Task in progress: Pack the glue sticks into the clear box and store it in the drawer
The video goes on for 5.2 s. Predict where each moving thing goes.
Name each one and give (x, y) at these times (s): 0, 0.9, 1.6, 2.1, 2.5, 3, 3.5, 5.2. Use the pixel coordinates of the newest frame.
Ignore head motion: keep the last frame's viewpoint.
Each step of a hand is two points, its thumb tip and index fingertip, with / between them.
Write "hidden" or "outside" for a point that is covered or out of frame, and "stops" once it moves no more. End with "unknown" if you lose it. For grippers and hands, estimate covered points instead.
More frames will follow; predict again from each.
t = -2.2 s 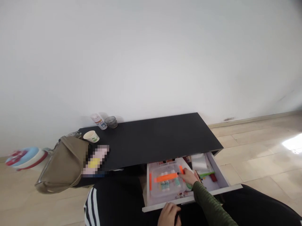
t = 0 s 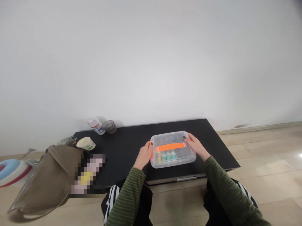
clear plastic box with orange latches: (172, 152) (166, 142) (161, 141) (157, 140) (159, 141) (155, 142) stops
clear lid with orange handle: (171, 147) (199, 130) (200, 136) stops
green glue stick: (164, 156) (165, 146) (162, 145) (151, 150) (151, 150) (151, 150) (151, 150) hidden
green glue stick: (173, 154) (173, 142) (169, 140) (168, 141) (168, 137) (167, 131) (176, 158) (184, 147)
green glue stick: (168, 155) (169, 144) (166, 142) (165, 142) (165, 140) (165, 136) (177, 164) (182, 151)
yellow glue stick: (159, 156) (161, 147) (158, 147) (143, 153) stops
left hand: (152, 143)/(155, 145) (145, 141)/(148, 141) (140, 142)/(142, 137) (159, 154)/(159, 154) (161, 158)/(161, 156) (159, 155)/(159, 149) (174, 160)/(175, 156) unknown
right hand: (186, 137)/(183, 133) (217, 131)/(220, 127) (210, 150)/(202, 146) (170, 140)/(167, 139) unknown

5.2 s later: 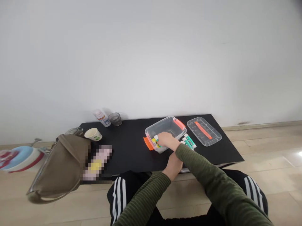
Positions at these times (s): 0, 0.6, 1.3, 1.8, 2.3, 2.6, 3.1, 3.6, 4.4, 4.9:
green glue stick: hidden hidden (189, 150) (192, 157) (205, 142) (200, 139) (196, 139) (196, 139) stops
yellow glue stick: (155, 143) (156, 145) (185, 151) (194, 158) (203, 139) (200, 138) (193, 138) stops
right hand: (159, 143)/(159, 141) (162, 149)/(160, 145) (186, 159)/(180, 153) (187, 167)/(183, 163) (201, 148)/(200, 146) (197, 144)/(199, 141) (194, 143)/(194, 137) (195, 143)/(193, 137) (192, 149)/(190, 150) (199, 142)/(200, 159)

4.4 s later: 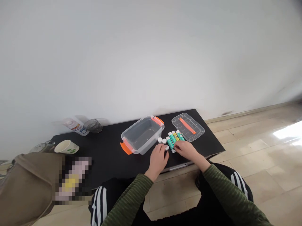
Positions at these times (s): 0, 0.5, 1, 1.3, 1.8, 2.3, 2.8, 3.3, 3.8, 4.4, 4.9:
green glue stick: (180, 136) (180, 136) (180, 136) (179, 135) (179, 137) (176, 141) (170, 143) (171, 144) (170, 145) (181, 135) (177, 134)
white glue cap: (167, 148) (167, 148) (167, 148) (166, 147) (166, 147) (160, 141) (160, 141) (162, 142) (164, 143) (176, 131) (177, 131)
left hand: (167, 152)/(168, 148) (157, 141)/(159, 159) (161, 140)/(162, 153) (167, 149)/(168, 147) (166, 150)/(168, 146) (159, 141)/(159, 140) (160, 142)/(159, 139) (161, 143)/(161, 140) (164, 144)/(164, 142) (160, 148)/(161, 144) (161, 148)/(161, 146)
right hand: (176, 148)/(174, 148) (178, 141)/(181, 157) (181, 136)/(182, 146) (183, 137)/(184, 138) (181, 140)/(184, 141) (176, 142)/(176, 141) (174, 147)/(174, 142) (174, 148)/(172, 143) (175, 150)/(173, 148) (182, 140)/(183, 138) (180, 138)/(180, 136)

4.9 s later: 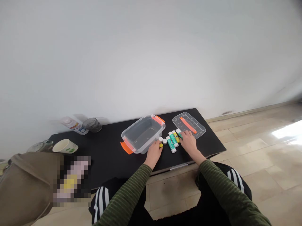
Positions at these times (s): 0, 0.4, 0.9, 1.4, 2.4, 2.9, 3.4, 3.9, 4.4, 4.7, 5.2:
yellow glue stick: (176, 137) (175, 135) (175, 134) (173, 142) (174, 145) (172, 146) (175, 137) (180, 137) (177, 136) stops
yellow glue cap: (161, 145) (161, 145) (159, 143) (163, 139) (169, 141) (171, 142) (171, 134) (177, 134) stops
left hand: (161, 148)/(162, 145) (161, 147)/(162, 146) (161, 146)/(161, 144) (162, 139)/(162, 139) (165, 142)/(167, 141) (167, 144)/(169, 142) (161, 139)/(164, 138) (163, 146)/(163, 141) (165, 147)/(164, 144) stops
right hand: (181, 138)/(181, 136) (177, 138)/(179, 138) (178, 137)/(179, 138) (176, 146)/(175, 143) (175, 148)/(173, 145) (174, 151)/(173, 150) (177, 142)/(177, 142) (181, 139)/(182, 138) (178, 140)/(179, 139) (174, 142)/(175, 141) (173, 141)/(174, 141)

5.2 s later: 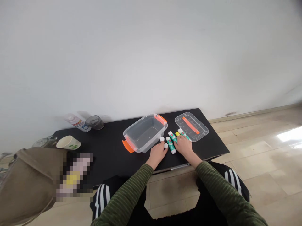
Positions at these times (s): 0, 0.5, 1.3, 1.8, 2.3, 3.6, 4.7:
green glue stick: (173, 137) (176, 140) (178, 144) (176, 145) (174, 145) (179, 137) (180, 137)
white glue cap: (166, 146) (167, 141) (167, 140) (167, 140) (167, 140) (176, 132) (176, 132)
left hand: (167, 148)/(165, 146) (168, 141)/(166, 141) (165, 138)/(166, 136) (166, 140)/(167, 136) (168, 140)/(169, 136) (166, 150)/(169, 145) (163, 140)/(164, 139)
right hand: (175, 141)/(176, 141) (178, 144)/(177, 141) (177, 147)/(176, 142) (177, 148)/(174, 143) (175, 147)/(174, 149) (181, 141)/(182, 138) (176, 148)/(176, 145)

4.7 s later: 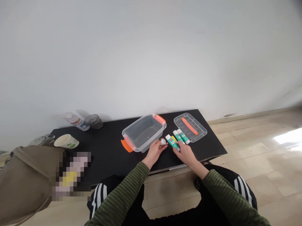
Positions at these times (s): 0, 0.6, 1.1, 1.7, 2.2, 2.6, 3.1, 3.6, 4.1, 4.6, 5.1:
clear plastic box with orange latches: (144, 132) (144, 132) (144, 132) (144, 132) (146, 137) (151, 142) (154, 142) (156, 142) (155, 142) (155, 139) (155, 139)
green glue stick: (173, 143) (173, 146) (173, 147) (170, 145) (171, 141) (175, 142) (148, 152) (142, 164) (141, 165) (142, 158) (141, 156)
white glue cap: (163, 142) (165, 142) (165, 144) (165, 141) (169, 135) (175, 133) (147, 139) (145, 146) (142, 152) (142, 148) (142, 147)
yellow glue cap: (173, 137) (173, 137) (173, 137) (173, 137) (173, 137) (173, 137) (173, 137) (173, 137) (173, 137) (170, 145) (171, 142)
left hand: (162, 140)/(163, 140) (164, 140)/(165, 138) (165, 142)/(165, 139) (151, 143)/(151, 134) (129, 141)/(127, 131) (133, 148)/(130, 136) (138, 147)/(136, 137) (138, 147)/(137, 138) (138, 145)/(138, 138) (137, 141)/(137, 134) (138, 141)/(138, 134)
right hand: (174, 148)/(175, 146) (175, 151)/(174, 146) (175, 152)/(173, 147) (173, 150)/(173, 149) (175, 144)/(175, 145) (182, 143)/(182, 143) (159, 147)/(161, 142) (149, 161)/(151, 153) (147, 150)/(146, 149) (180, 144)/(179, 141) (178, 144)/(178, 142)

